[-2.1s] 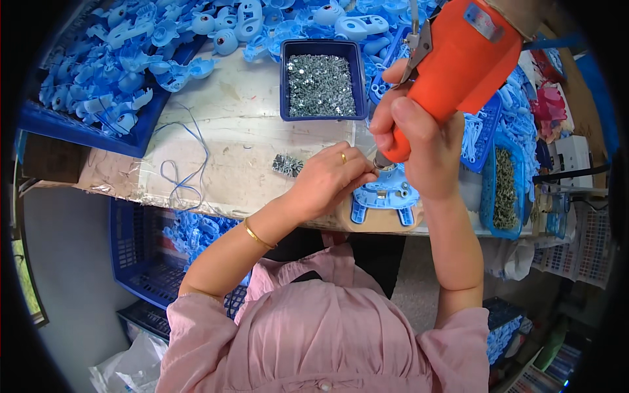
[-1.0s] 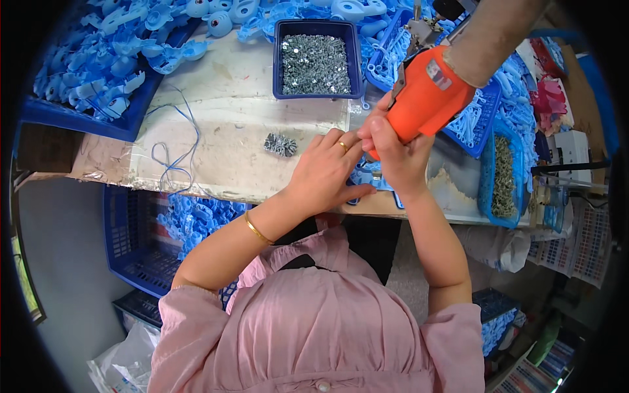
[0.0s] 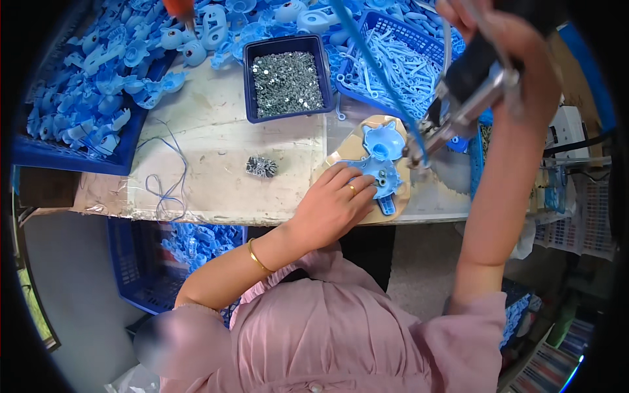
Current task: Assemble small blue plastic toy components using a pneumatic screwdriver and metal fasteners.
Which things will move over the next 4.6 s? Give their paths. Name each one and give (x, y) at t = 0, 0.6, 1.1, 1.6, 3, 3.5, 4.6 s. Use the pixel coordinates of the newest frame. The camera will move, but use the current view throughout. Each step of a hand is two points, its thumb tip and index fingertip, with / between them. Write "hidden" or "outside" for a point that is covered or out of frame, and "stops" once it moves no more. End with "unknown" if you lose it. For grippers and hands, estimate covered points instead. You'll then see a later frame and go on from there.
black pneumatic screwdriver: (477, 74) (483, 113) (475, 79) outside stops
blue toy animal body shell: (378, 169) (379, 169) (375, 167) (198, 265) hidden hidden hidden
small blue toy leg piece: hidden hidden hidden hidden (378, 209) (352, 200) (340, 195)
small blue toy leg piece: hidden hidden hidden hidden hidden (500, 87) (382, 195)
left hand: (367, 208)/(373, 190) (368, 203)/(374, 191) (368, 205)/(373, 196) (189, 291)/(182, 269) (378, 220)/(386, 201) (349, 211)/(362, 190) (158, 71)/(152, 67)

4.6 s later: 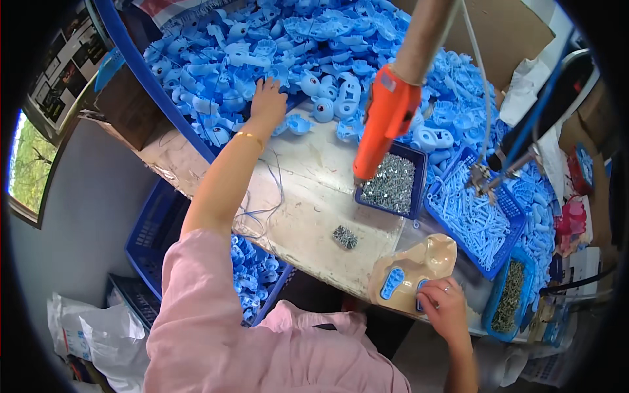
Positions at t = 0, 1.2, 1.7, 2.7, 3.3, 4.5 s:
blue toy animal body shell: hidden (372, 274) (423, 274) (422, 272) (420, 273) (429, 268)
left hand: (287, 104)/(284, 96) (310, 254)/(327, 240) (387, 294)/(408, 253) (380, 294)/(412, 263) (381, 294)/(407, 265) (436, 287)/(438, 285)
right hand: (423, 297)/(426, 292) (382, 310)/(403, 270) (407, 304)/(402, 290) (409, 301)/(401, 284) (488, 232)/(487, 222) (483, 298)/(483, 293)

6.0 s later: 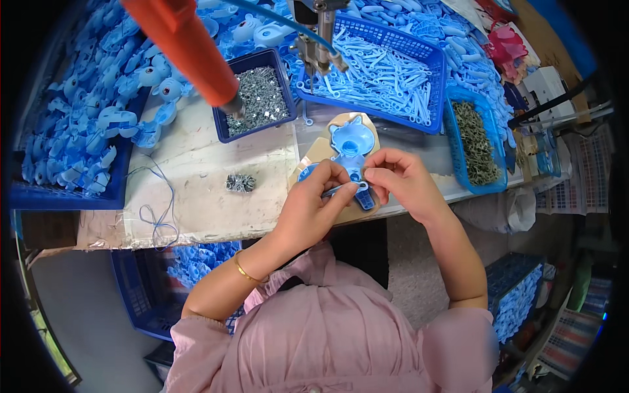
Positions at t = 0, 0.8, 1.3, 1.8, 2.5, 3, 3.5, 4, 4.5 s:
orange electric screwdriver: (187, 44) (187, 44) (187, 44) (187, 44) (162, 12) (285, 25) (309, 29) (328, 43) (333, 97)
blue toy animal body shell: (347, 159) (343, 169) (344, 170) (344, 168) (319, 177) (319, 177) (319, 177) (319, 177) (321, 185)
thin blue plastic link rod: (346, 188) (337, 181) (339, 178) (340, 176) hidden hidden hidden hidden hidden
small metal screw: hidden hidden hidden hidden hidden hidden (305, 147) (313, 160) hidden
left hand: (352, 188)/(345, 184) (343, 193)/(335, 167) (324, 187)/(320, 167) (324, 183)/(318, 181) (260, 151)/(259, 154) (258, 113)/(254, 112) (301, 156)/(295, 151) (312, 175)/(308, 158) (322, 204)/(308, 160)
right hand: (366, 175)/(364, 173) (360, 175)/(359, 164) (359, 172)/(359, 164) (361, 172)/(359, 164) (136, 25)/outside (240, 61)/(244, 36) (261, 76)/(259, 52) (277, 96)/(270, 74) (297, 135)/(297, 123)

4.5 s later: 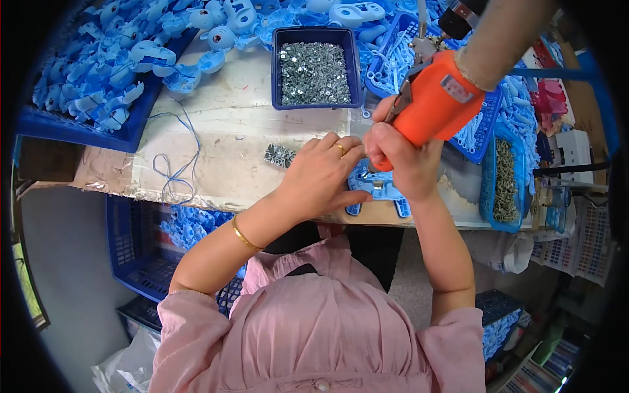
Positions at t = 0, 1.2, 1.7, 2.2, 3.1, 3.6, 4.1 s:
orange electric screwdriver: (432, 106) outside stops
black pneumatic screwdriver: (460, 18) (476, 41) (519, 126) (542, 102) (547, 43) stops
blue toy animal body shell: (376, 183) (406, 170) (407, 166) (420, 171) hidden hidden hidden
small blue toy leg piece: hidden hidden hidden hidden (510, 102) (418, 209) (367, 191)
left hand: (361, 200)/(361, 153) (381, 211)/(391, 191) (385, 203)/(392, 190) (389, 206)/(393, 197) (339, 241)/(359, 209) (401, 232)/(415, 209) (349, 225)/(367, 196)

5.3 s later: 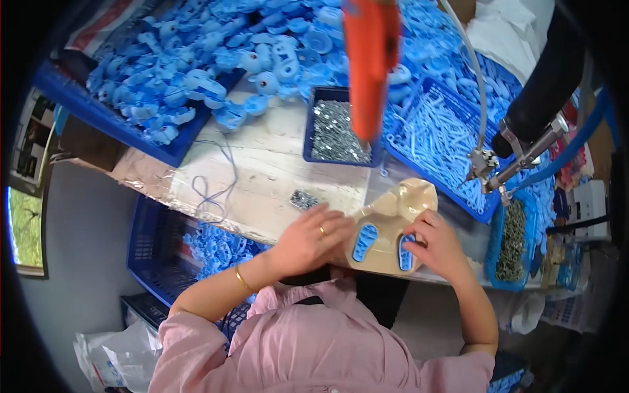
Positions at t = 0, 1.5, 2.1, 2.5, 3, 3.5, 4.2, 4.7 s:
bunch of blue toy shells: hidden (169, 80) (240, 55) (185, 61) (145, 71) (186, 57) (174, 64) (246, 29)
left hand: (339, 246)/(354, 228) (199, 76)/(193, 63) (266, 68)/(274, 45) (174, 44)/(171, 39) (156, 68)/(157, 56) (210, 58)/(209, 55) (192, 72)/(180, 53) (241, 35)/(248, 18)
right hand: (410, 246)/(410, 233) (417, 221)/(416, 220) (421, 223)/(419, 220) (422, 224)/(420, 221) (416, 226)/(415, 222) (423, 222)/(420, 221) stops

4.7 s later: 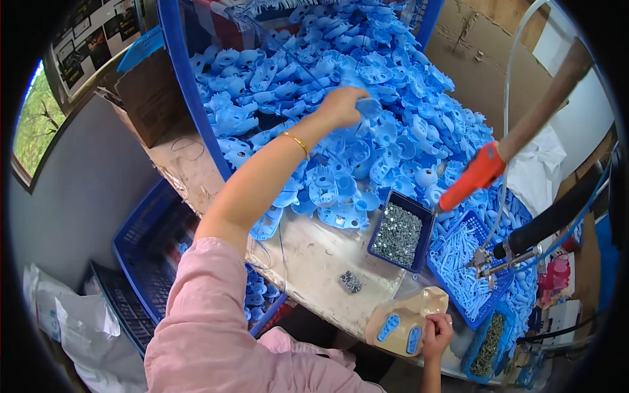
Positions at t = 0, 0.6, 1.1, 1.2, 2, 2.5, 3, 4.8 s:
blue toy animal body shell: hidden hidden hidden hidden (264, 124) (425, 318) (419, 318) (430, 318)
bunch of blue toy shells: (362, 108) (258, 102) (327, 117) hidden hidden hidden hidden hidden
left hand: (357, 112)/(367, 98) (283, 115)/(271, 93) (313, 120)/(317, 116) (324, 123)/(329, 119) (266, 162)/(268, 145) (379, 320)/(393, 301) (383, 332)/(408, 296) (422, 326)/(429, 319)
right hand: (431, 321)/(429, 319) (428, 322)/(426, 321) (430, 320)/(428, 319) (431, 320)/(428, 320) (436, 322)/(436, 317) (433, 350)/(441, 335) (403, 343)/(402, 329) (469, 333)/(467, 330)

